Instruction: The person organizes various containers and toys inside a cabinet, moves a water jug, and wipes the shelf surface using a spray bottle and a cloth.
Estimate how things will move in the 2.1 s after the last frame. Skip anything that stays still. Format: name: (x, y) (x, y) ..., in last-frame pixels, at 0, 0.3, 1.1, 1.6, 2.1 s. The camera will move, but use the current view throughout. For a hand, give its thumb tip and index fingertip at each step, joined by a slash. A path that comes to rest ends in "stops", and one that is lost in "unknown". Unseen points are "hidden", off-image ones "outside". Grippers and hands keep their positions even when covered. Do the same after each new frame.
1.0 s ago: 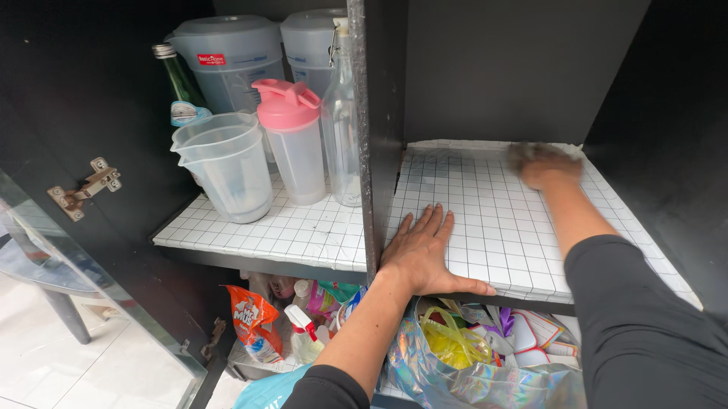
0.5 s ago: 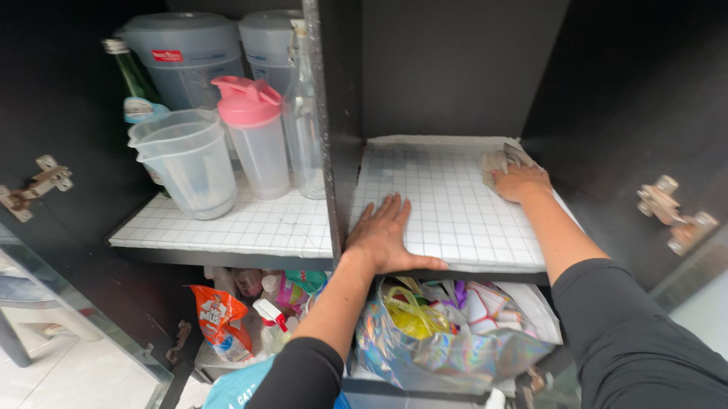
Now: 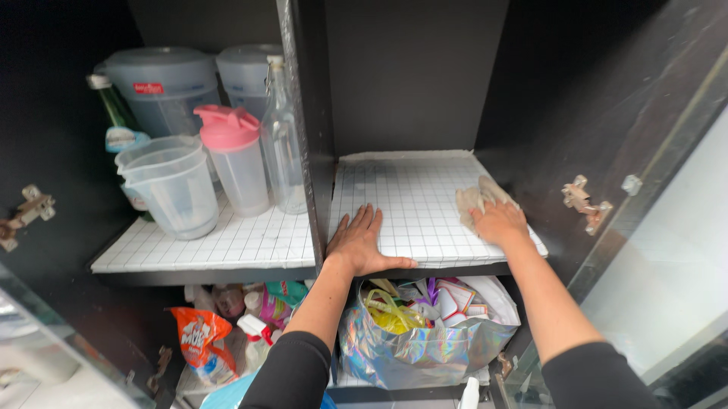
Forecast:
beige cleaning cloth: (480, 201) (488, 213) (407, 211) (346, 202) (342, 216)
left hand: (414, 271)/(378, 210) (415, 271)/(379, 206) (412, 244)/(392, 187) (364, 258)/(351, 244) (336, 203)/(300, 185)
right hand: (472, 209)/(486, 200) (476, 226)/(492, 217) (387, 233)/(396, 219) (348, 233)/(351, 214) (341, 244)/(347, 228)

